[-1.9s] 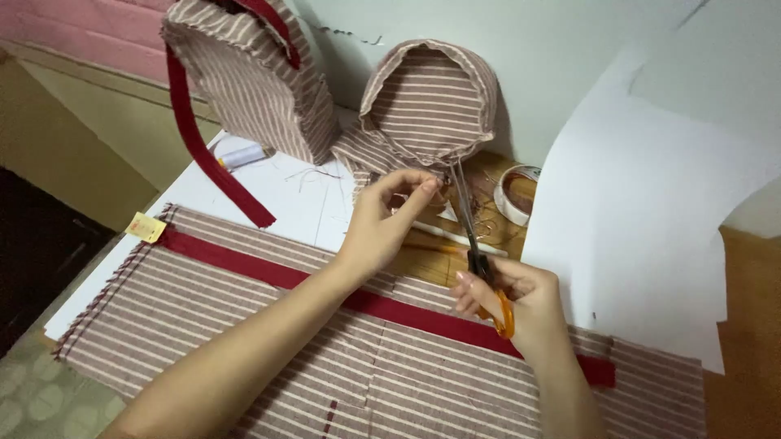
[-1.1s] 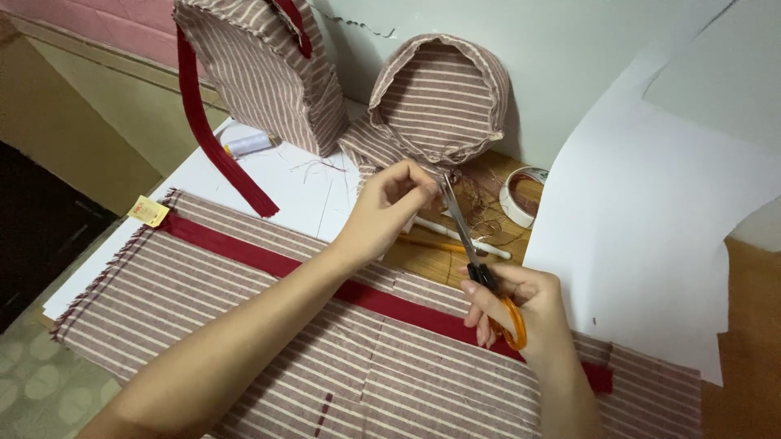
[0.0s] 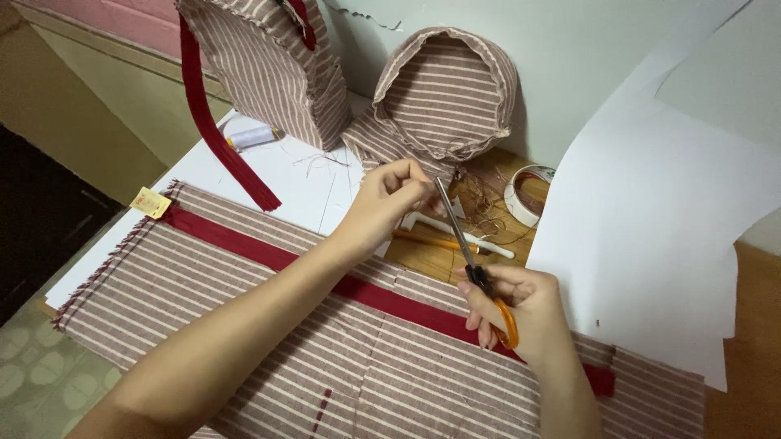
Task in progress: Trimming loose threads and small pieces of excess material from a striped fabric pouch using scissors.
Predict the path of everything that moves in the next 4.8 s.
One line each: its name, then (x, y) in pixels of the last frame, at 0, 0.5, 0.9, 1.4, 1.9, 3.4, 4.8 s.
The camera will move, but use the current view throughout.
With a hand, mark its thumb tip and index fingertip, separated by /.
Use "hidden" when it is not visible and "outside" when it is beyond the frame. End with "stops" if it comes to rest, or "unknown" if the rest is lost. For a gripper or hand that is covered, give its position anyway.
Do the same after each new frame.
orange-handled scissors: (473, 271) (518, 246) (549, 240) (544, 242) (582, 243) (500, 248) (473, 262)
thin piece of thread: (433, 189) (456, 213) (486, 252) (483, 254) (489, 241) (453, 178) (438, 180)
left hand: (432, 189)/(430, 199) (452, 205)/(455, 209) (467, 260)/(480, 264) (470, 265)/(475, 271) (468, 235)/(475, 240) (451, 181)/(454, 180) (435, 175)/(430, 191)
right hand: (462, 291)/(454, 274) (473, 278)/(498, 242) (490, 261)/(521, 233) (485, 263)/(517, 237) (515, 254)/(549, 236) (471, 270)/(476, 253) (458, 284)/(452, 267)

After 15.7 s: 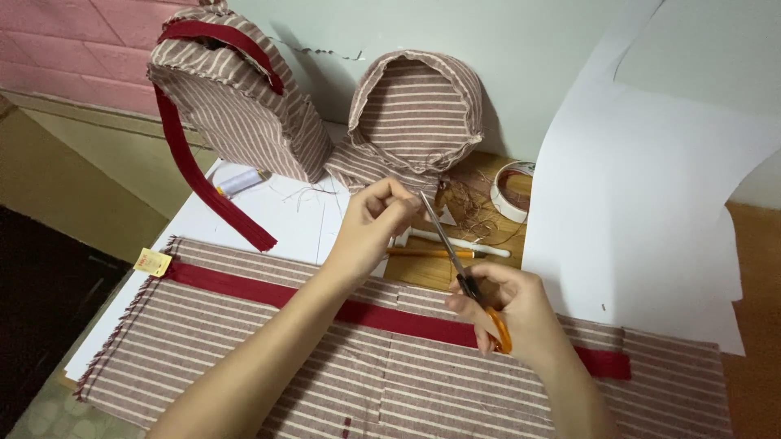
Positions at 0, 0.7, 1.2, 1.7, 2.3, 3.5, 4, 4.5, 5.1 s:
orange-handled scissors: (464, 277) (467, 278) (466, 280) (524, 252) (523, 255) (544, 252) (501, 256) (486, 266) (484, 267)
thin piece of thread: (417, 200) (419, 200) (418, 202) (453, 235) (467, 265) (475, 260) (440, 209) (435, 199) (442, 204)
left hand: (417, 201)/(415, 214) (417, 201)/(416, 214) (417, 202)/(417, 214) (449, 237)/(458, 233) (460, 272)/(464, 277) (464, 274)/(470, 276) (441, 215)/(445, 206) (435, 206)/(438, 196) (439, 204)/(445, 200)
right hand: (449, 305)/(451, 290) (453, 302)/(452, 291) (448, 305)/(451, 295) (477, 277)/(501, 260) (474, 273)/(504, 264) (492, 263)/(525, 254) (482, 262)/(476, 252) (470, 283)/(464, 273) (470, 285)/(459, 274)

